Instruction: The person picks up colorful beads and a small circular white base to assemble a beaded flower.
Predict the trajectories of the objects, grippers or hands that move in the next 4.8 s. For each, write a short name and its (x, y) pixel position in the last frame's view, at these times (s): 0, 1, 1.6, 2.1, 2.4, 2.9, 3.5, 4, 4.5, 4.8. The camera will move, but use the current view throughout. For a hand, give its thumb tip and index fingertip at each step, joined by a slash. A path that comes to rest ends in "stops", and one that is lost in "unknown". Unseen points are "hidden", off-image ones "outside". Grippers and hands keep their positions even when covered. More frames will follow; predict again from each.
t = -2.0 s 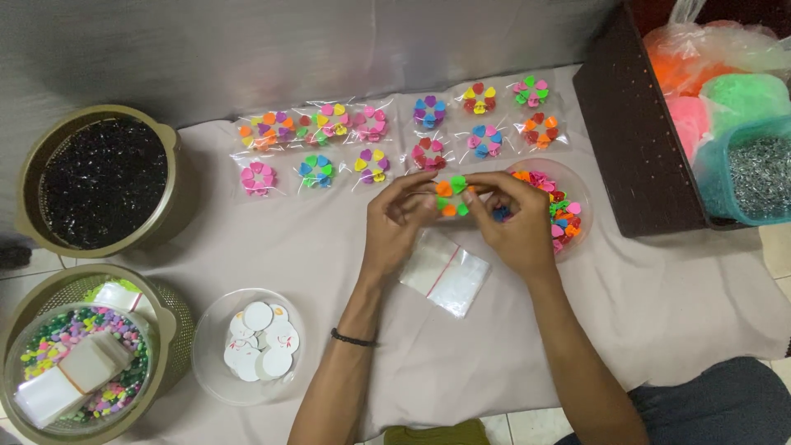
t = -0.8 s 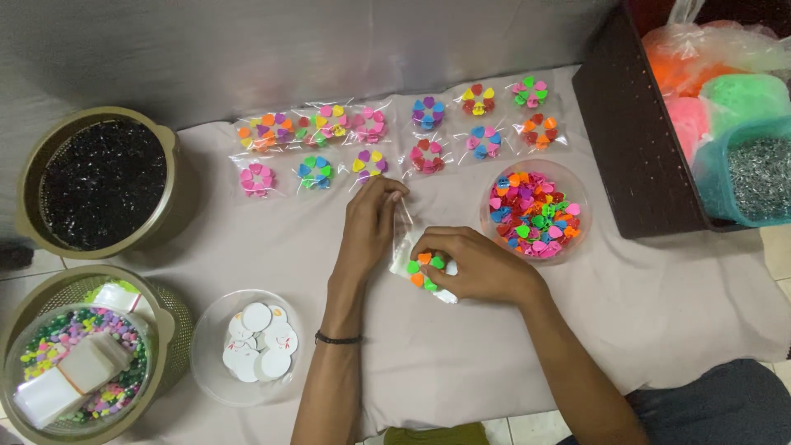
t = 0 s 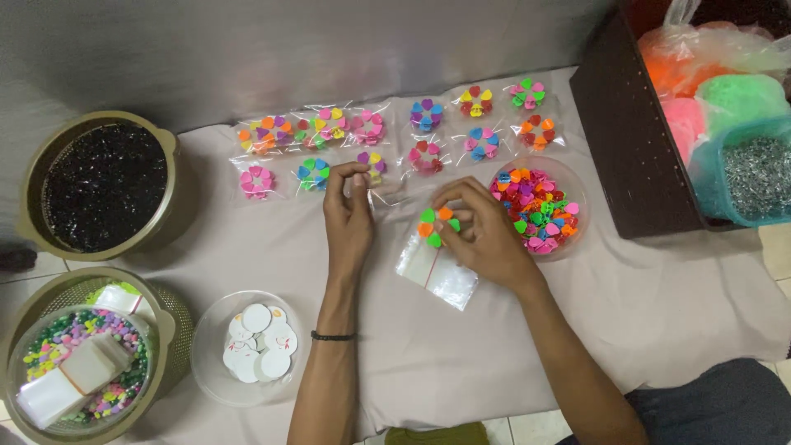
orange and green bead flower: (439, 226) (485, 177) (447, 204) (457, 193) (460, 194) (448, 210) (429, 216) (431, 204) (416, 228) (413, 232)
small clear plastic bag: (389, 192) (426, 192) (430, 222) (415, 264) (427, 234) (420, 232) (420, 232) (423, 227) (417, 228) (415, 228)
left hand: (355, 175)/(367, 165) (407, 193)/(387, 180) (422, 209)/(429, 212) (434, 249)/(437, 209) (419, 213)/(428, 199) (411, 202)/(419, 199) (414, 202)/(416, 182) (424, 213)/(417, 194) (417, 209)/(414, 185) (417, 208)/(418, 190)
right hand: (438, 229)/(433, 211) (487, 176)/(490, 154) (440, 214)/(448, 207) (450, 197)/(455, 193) (454, 197)/(458, 183) (441, 211)/(435, 184) (437, 221)/(424, 199) (438, 210)/(443, 197) (427, 233)/(426, 221) (429, 232)/(423, 231)

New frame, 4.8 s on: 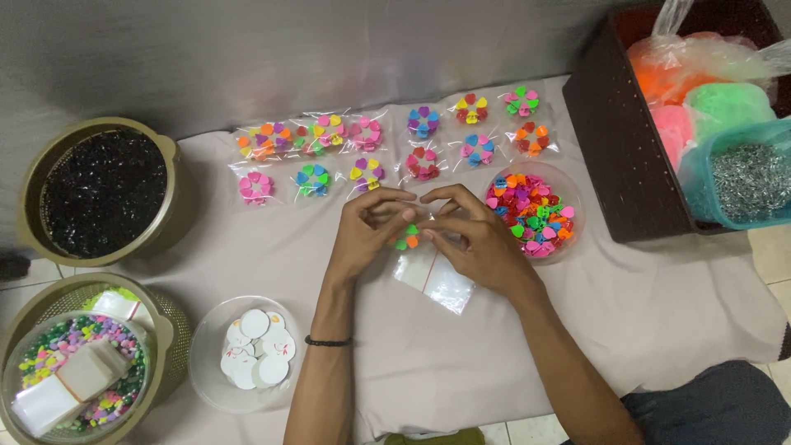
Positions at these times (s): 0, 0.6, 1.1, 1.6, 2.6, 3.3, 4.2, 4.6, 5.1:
orange and green bead flower: (410, 236) (428, 221) (418, 215) (424, 218) (432, 224) (431, 233) (423, 229) (423, 239) (427, 238)
small clear plastic bag: (413, 232) (426, 218) (420, 213) (424, 212) (429, 222) (429, 231) (423, 228) (423, 238) (427, 236)
left hand: (414, 213)/(415, 195) (409, 204)/(405, 195) (404, 198)/(403, 184) (412, 202)/(402, 169) (418, 205)/(422, 200) (422, 210)/(425, 206) (408, 204)/(411, 200) (425, 220)/(425, 216) (416, 214)/(416, 211)
right hand: (427, 236)/(420, 234) (448, 198)/(460, 170) (445, 195)/(443, 197) (452, 196)/(446, 185) (436, 207)/(431, 202) (431, 212)/(429, 212) (438, 208)/(439, 214) (430, 217)/(430, 221) (438, 211)/(442, 217)

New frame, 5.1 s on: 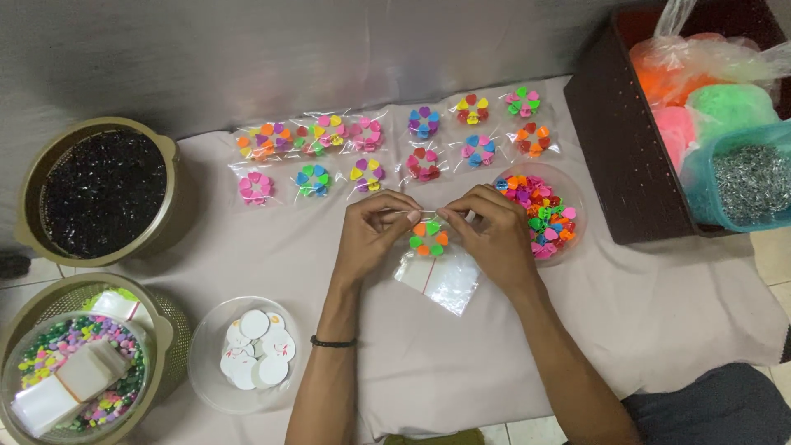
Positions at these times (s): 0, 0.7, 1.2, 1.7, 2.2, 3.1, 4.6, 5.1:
orange and green bead flower: (429, 239) (428, 238) (431, 237) (435, 235) (434, 235) (415, 218) (375, 124) (381, 125)
small clear plastic bag: (429, 236) (428, 235) (431, 234) (434, 233) (434, 234) (415, 217) (374, 124) (381, 124)
left hand: (418, 214)/(418, 211) (416, 210)/(419, 214) (417, 209)/(420, 214) (423, 206)/(432, 214) (424, 210)/(432, 217) (395, 190)/(407, 197) (364, 182)/(366, 182) (362, 181)/(366, 181)
right hand: (440, 211)/(444, 218) (443, 210)/(449, 221) (448, 206)/(457, 219) (445, 212)/(443, 208) (441, 221)/(441, 220) (453, 202)/(449, 194) (393, 129)/(377, 112) (661, 299)/(626, 251)

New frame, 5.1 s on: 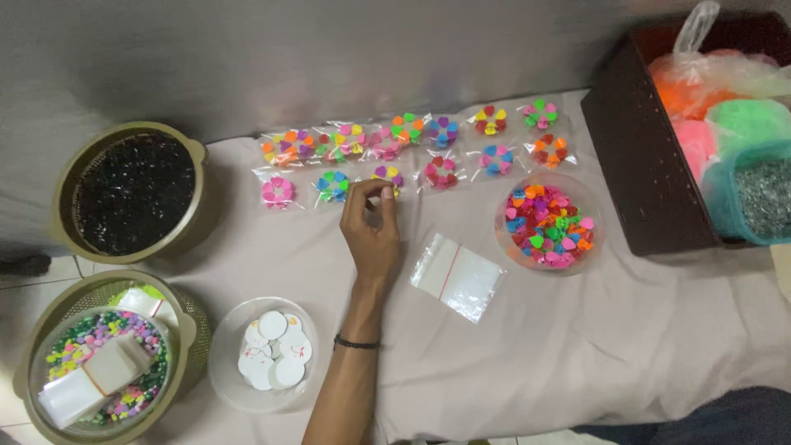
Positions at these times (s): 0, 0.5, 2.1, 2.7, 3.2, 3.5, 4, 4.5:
small white circular base: hidden hidden hidden hidden (446, 229) (431, 223) (412, 214) (423, 217)
clear bowl of colorful heart beads: (549, 222) (549, 222) (549, 222) (549, 222) (549, 222) (549, 222) (541, 221) (522, 223)
left hand: (387, 185)/(391, 186) (389, 184)/(391, 185) (286, 356)/(287, 330) (250, 375)/(277, 327) (439, 226)/(443, 216) (424, 215)/(430, 218) (416, 209)/(420, 211) (418, 212)/(423, 213)
right hand: (696, 305)/(661, 256) (689, 315)/(676, 289) (759, 393)/(756, 368) unknown

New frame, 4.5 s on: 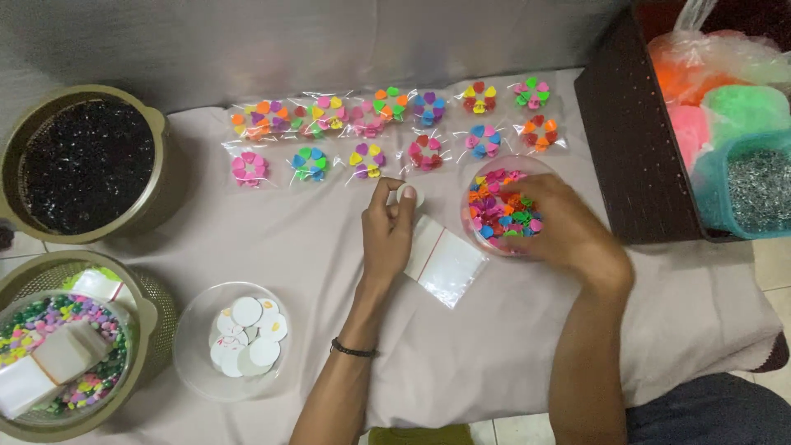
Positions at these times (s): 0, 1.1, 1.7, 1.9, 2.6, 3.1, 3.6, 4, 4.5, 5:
small white circular base: (410, 197) (413, 195) (425, 192) (427, 191) (427, 193) (422, 193) (429, 196) stops
blue heart-shaped bead: hidden hidden (470, 178) (444, 177) (441, 190) (431, 201) (433, 205) (438, 201) (435, 208) (434, 210)
left hand: (405, 191)/(410, 192) (415, 192)/(419, 194) (419, 195)/(424, 190) (422, 191)/(425, 189) (421, 192)/(425, 185) (414, 193)/(416, 160) (418, 190)/(433, 173) (419, 194)/(417, 169) (424, 192)/(433, 178) (426, 194)/(434, 178)
right hand: (502, 244)/(500, 189) (488, 214)/(490, 199) (459, 182)/(461, 172) (447, 187)/(439, 164) (448, 195)/(439, 181) (505, 233)/(494, 220) (506, 219)/(502, 218) (499, 233)/(492, 222) (499, 209)/(494, 200) (492, 193)/(488, 182)

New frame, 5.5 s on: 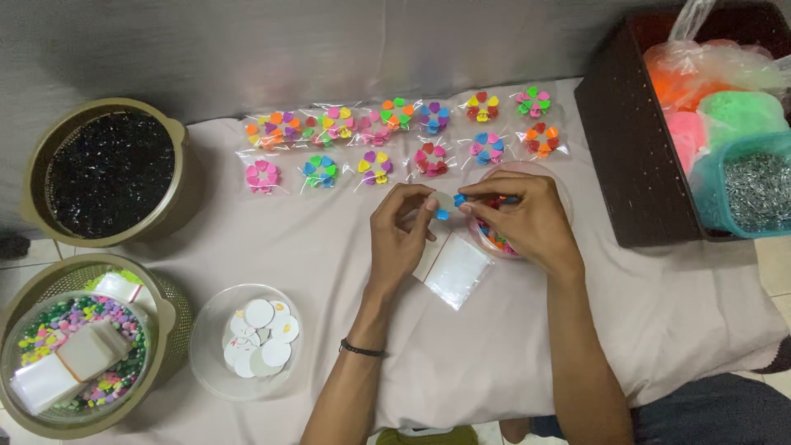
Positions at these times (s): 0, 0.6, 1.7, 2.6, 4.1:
left hand: (434, 199)/(435, 191) (443, 204)/(445, 196) (440, 201)/(437, 193) (445, 207)/(443, 196) (451, 211)/(443, 191)

